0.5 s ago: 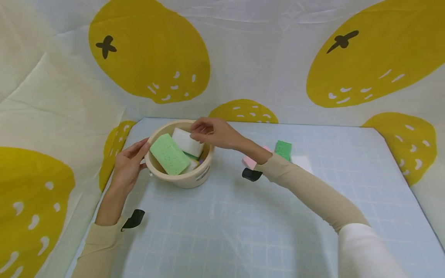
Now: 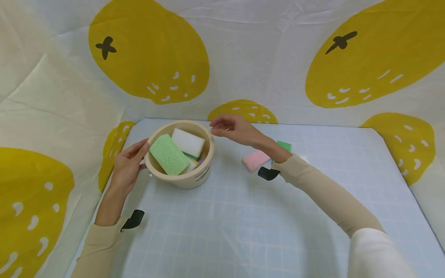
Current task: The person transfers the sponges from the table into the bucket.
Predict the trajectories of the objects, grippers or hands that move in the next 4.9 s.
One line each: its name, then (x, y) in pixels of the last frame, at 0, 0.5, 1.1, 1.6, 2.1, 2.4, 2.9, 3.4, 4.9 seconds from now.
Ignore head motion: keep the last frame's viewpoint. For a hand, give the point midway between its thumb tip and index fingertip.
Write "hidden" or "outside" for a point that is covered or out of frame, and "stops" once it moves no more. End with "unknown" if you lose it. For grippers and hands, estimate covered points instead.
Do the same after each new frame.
pink sponge: (257, 160) (257, 160) (257, 160) (257, 160) (254, 159) (253, 160) (255, 161) (252, 158) (240, 137)
right hand: (211, 130) (229, 133) (245, 141) (251, 149) (252, 157) (253, 159) (252, 159) (252, 156) (245, 132)

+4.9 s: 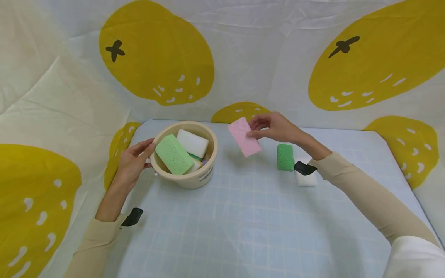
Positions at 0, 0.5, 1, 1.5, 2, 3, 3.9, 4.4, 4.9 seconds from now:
pink sponge: (245, 137) (236, 132) (221, 127) (209, 129) (197, 135) (188, 143) stops
right hand: (249, 133) (241, 127) (225, 122) (212, 124) (199, 130) (181, 138) (207, 128) (226, 125) (246, 126)

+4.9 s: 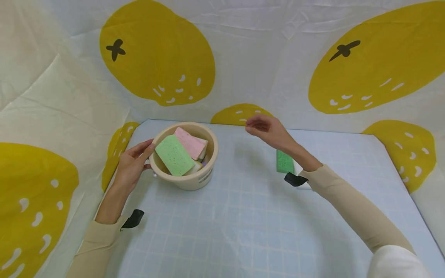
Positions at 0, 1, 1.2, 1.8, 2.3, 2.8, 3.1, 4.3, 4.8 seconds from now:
dark green sponge: (285, 161) (285, 161) (285, 161) (285, 161) (287, 159) (285, 157) (284, 157) (274, 142) (262, 134)
right hand: (247, 128) (274, 136) (278, 139) (288, 147) (288, 153) (287, 150) (286, 146) (276, 130) (263, 122)

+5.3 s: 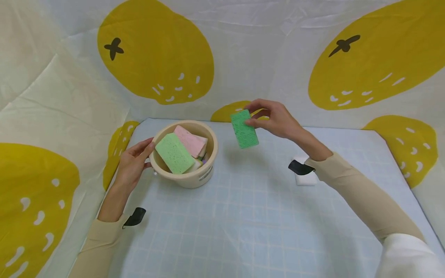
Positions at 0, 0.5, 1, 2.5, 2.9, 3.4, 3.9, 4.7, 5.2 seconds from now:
dark green sponge: (244, 129) (225, 127) (208, 130) (189, 141) stops
right hand: (246, 117) (226, 115) (208, 117) (182, 129) (189, 128) (211, 125) (232, 126) (263, 134) (279, 139)

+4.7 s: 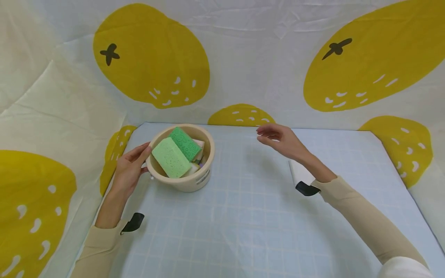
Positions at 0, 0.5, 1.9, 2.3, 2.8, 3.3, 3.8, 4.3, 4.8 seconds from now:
plain white sponge: (300, 174) (300, 174) (300, 173) (298, 174) (294, 165) (287, 156) (277, 146) (263, 137) (242, 132)
right hand: (258, 136) (275, 141) (302, 165) (301, 161) (298, 152) (293, 142) (282, 131) (267, 121) (246, 114)

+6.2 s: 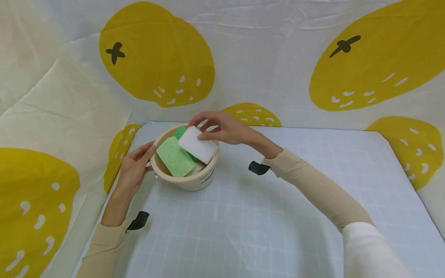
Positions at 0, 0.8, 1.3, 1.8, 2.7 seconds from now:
plain white sponge: (197, 144) (198, 152) (205, 150) (207, 148) (208, 147)
right hand: (192, 132) (197, 141) (205, 141) (212, 134) (251, 138)

